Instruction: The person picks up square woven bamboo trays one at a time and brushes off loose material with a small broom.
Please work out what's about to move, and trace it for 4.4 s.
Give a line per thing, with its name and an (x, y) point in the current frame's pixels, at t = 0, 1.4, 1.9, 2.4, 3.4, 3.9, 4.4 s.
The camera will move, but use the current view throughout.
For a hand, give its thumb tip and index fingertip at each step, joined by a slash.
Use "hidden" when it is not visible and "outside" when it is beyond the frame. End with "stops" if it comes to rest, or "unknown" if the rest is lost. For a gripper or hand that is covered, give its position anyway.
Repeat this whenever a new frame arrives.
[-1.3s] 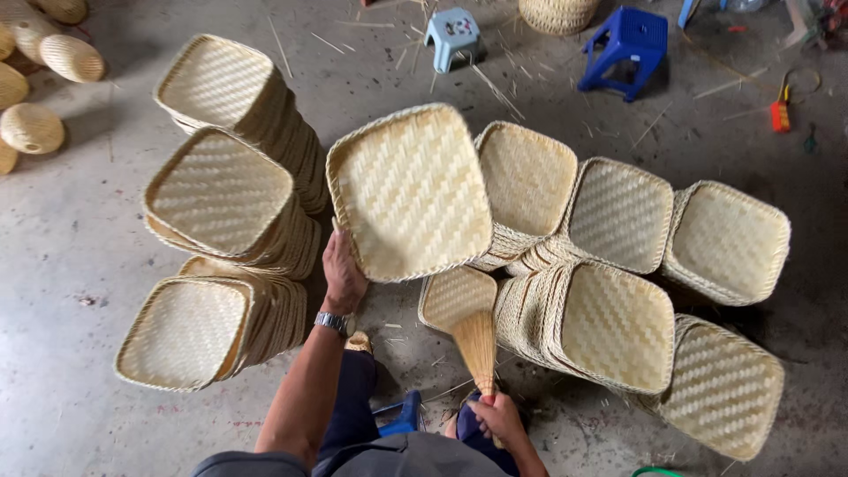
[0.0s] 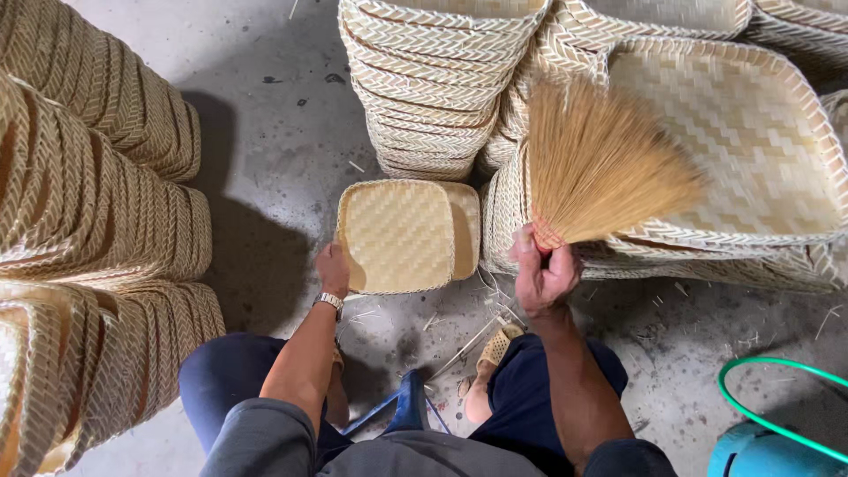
small straw hand broom: (590, 179) (521, 188) (516, 190) (435, 205) (382, 261) (232, 297) (270, 213)
square woven bamboo tray: (396, 236) (422, 224) (427, 221) (421, 261) stops
square woven bamboo tray: (8, 364) (8, 364) (8, 364) (8, 364) outside (103, 259) (284, 252)
left hand: (336, 240)/(346, 251) (404, 261)/(410, 263) (416, 259)/(428, 259) (395, 291)/(383, 281) outside outside (214, 323)/(167, 299)
right hand: (527, 236)/(528, 225) (501, 256)/(511, 244) (500, 256)/(511, 246) (454, 271)/(462, 248) (419, 300)/(439, 289) (324, 307)/(300, 295) (328, 277)/(326, 262)

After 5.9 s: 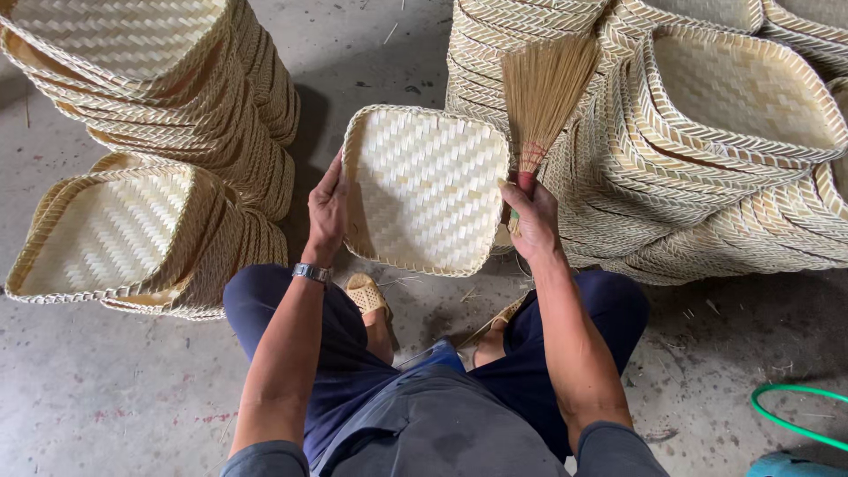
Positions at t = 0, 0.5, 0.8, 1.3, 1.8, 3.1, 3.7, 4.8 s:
small straw hand broom: (541, 113) (441, 165) (441, 135) (378, 214) (439, 212) (422, 228) (560, 113) (477, 141)
square woven bamboo tray: (424, 189) (416, 201) (420, 191) (410, 150) (402, 151) (406, 163) (425, 161) (417, 174)
left hand: (346, 175)/(342, 149) (424, 169)/(422, 171) (404, 189)/(412, 185) (383, 187)/(387, 175) (361, 190)/(369, 177) (379, 205)/(384, 190) (414, 269)/(423, 228) (375, 234)/(370, 212)
right hand: (505, 187)/(509, 184) (449, 227)/(459, 217) (489, 205)/(494, 180) (457, 241)/(444, 226) (453, 238)/(449, 236) (466, 238)/(459, 241) (499, 191)/(505, 178) (494, 202)/(494, 192)

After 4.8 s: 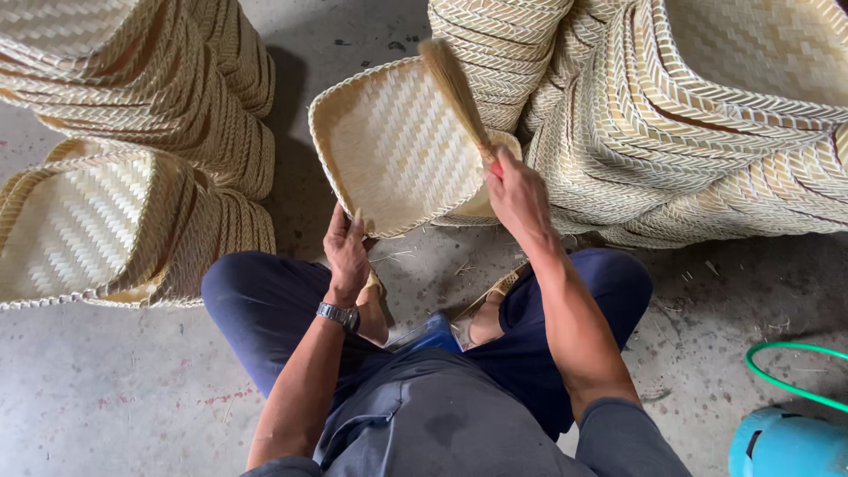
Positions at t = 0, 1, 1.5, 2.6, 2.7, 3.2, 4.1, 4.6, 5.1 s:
small straw hand broom: (461, 106) (534, 66) (518, 84) (505, 90) (508, 88) (506, 95) (523, 111) (544, 96) (532, 106)
square woven bamboo tray: (400, 146) (423, 169) (408, 190) (404, 193) (405, 192) (402, 198) (419, 207) (427, 199) (406, 189)
left hand: (360, 214)/(353, 191) (407, 196)/(387, 168) (466, 161)/(446, 119) (452, 172)/(421, 127) (449, 177)/(422, 133) (454, 173)/(440, 133) (393, 169)/(386, 152) (356, 233)/(366, 242) (356, 217)/(363, 213)
right hand: (483, 172)/(482, 161) (490, 161)/(502, 149) (478, 179)/(488, 172) (472, 182)/(481, 171) (475, 183)/(484, 170) (468, 185)/(480, 175) (485, 197)/(499, 191) (498, 185)/(508, 177) (518, 172)/(531, 169)

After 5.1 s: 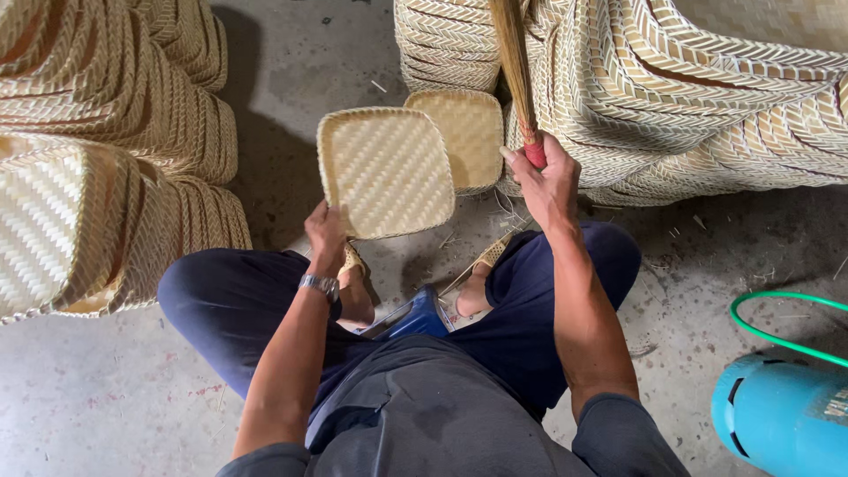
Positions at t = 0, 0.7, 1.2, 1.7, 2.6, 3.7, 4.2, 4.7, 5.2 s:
small straw hand broom: (517, 73) (399, 154) (385, 167) (402, 168) (414, 166) (291, 215) (341, 220) (362, 215) (366, 209)
square woven bamboo tray: (386, 172) (449, 141) (453, 132) (451, 139) (453, 151) stops
square woven bamboo tray: (32, 232) (32, 232) (32, 232) (32, 232) (32, 232) (236, 130) (324, 147) (330, 137) (327, 133)
left hand: (337, 205)/(344, 200) (398, 169)/(401, 171) (401, 163)/(398, 160) (410, 176)/(405, 181) (5, 287)/outside (165, 201)/(155, 179) (254, 188)/(252, 167) (267, 181)/(264, 160) (265, 181)/(262, 162)
right hand: (505, 150)/(518, 146) (450, 203)/(458, 181) (449, 212)/(453, 183) (449, 212)/(455, 186) (446, 209)/(461, 197) (350, 227)/(343, 214) (391, 227)/(387, 223) (396, 225)/(403, 232) (426, 227)/(424, 221)

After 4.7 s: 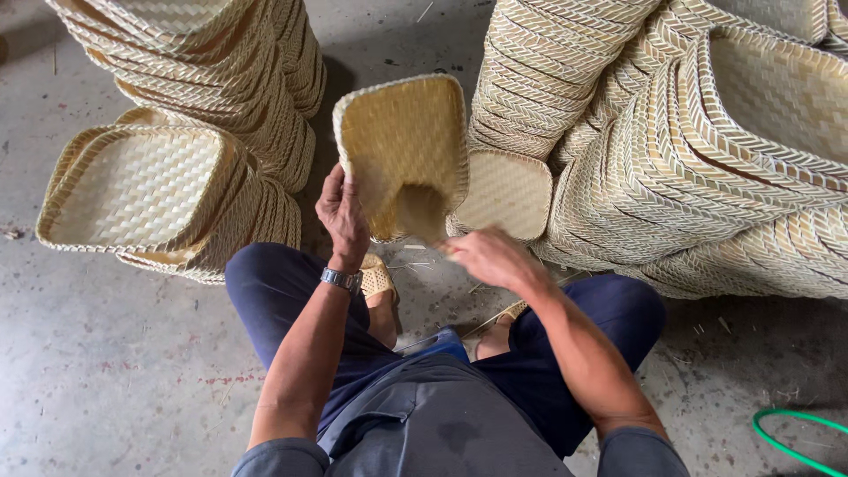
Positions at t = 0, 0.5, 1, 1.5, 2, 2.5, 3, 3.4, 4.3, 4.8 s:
small straw hand broom: (421, 221) (425, 218) (560, 105) (471, 156) (511, 150) (421, 162) (391, 229) (514, 133) (548, 122) (399, 200)
square woven bamboo tray: (401, 156) (397, 153) (440, 181) (417, 190) (421, 188) (421, 175) (385, 139) (422, 163) (449, 181) (429, 153)
left hand: (351, 175)/(351, 160) (345, 177)/(345, 162) (362, 184)/(366, 170) (454, 184)/(444, 163) (384, 188)/(391, 167) (373, 174)/(377, 155) (346, 150)/(343, 137) (373, 165)/(372, 144) (374, 192)/(353, 169) (361, 173)/(368, 158)
right hand: (450, 235)/(450, 245) (473, 244)/(471, 240) (521, 184)/(538, 185) (452, 226)/(464, 215) (528, 195)/(529, 187) (486, 214)/(473, 214) (445, 270)/(435, 271) (519, 190)/(511, 182) (517, 202)/(532, 198) (458, 226)/(460, 222)

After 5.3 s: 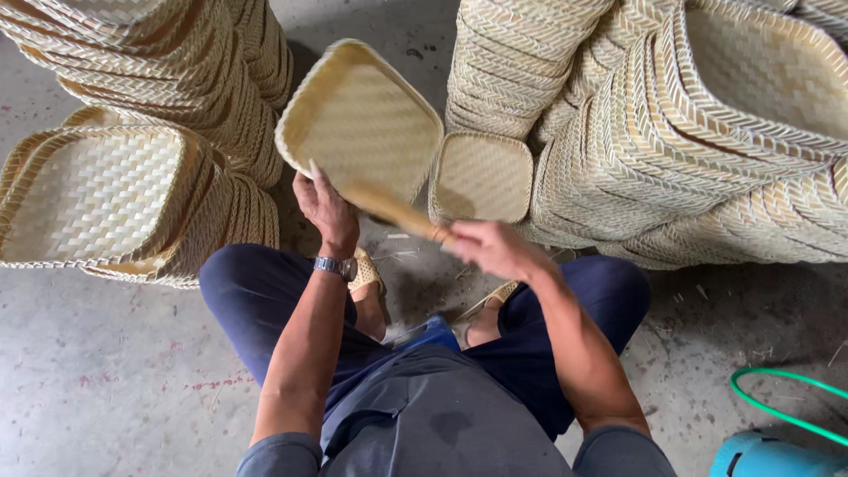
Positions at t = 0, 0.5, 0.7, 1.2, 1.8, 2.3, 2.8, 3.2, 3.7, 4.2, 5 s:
small straw hand broom: (395, 212) (484, 167) (475, 178) (458, 182) (454, 182) (457, 183) (441, 200) (445, 206) (289, 157) (365, 87) (388, 82)
square woven bamboo tray: (360, 129) (431, 177) (464, 174) (478, 171) (479, 172) (486, 175) stops
square woven bamboo tray: (90, 196) (90, 196) (90, 196) (90, 196) (90, 196) (90, 196) (90, 196) (106, 210) (243, 125) (349, 134) (370, 134)
left hand: (316, 170)/(316, 164) (412, 221)/(403, 211) (437, 213)/(431, 206) (453, 201)/(454, 212) (440, 199)/(445, 215) (369, 188)/(347, 170) (58, 248)/(30, 273) (73, 252)/(81, 263) (164, 175)/(154, 152) (291, 167)/(279, 145) (306, 169)/(295, 145)
right hand: (459, 242)/(449, 234) (514, 217)/(509, 199) (500, 226)/(501, 209) (497, 229)/(499, 209) (491, 230)/(495, 208) (487, 226)/(491, 211) (467, 233)/(473, 218) (470, 238)/(478, 225) (374, 208)/(362, 179) (419, 170)/(413, 155) (447, 140)/(440, 125)

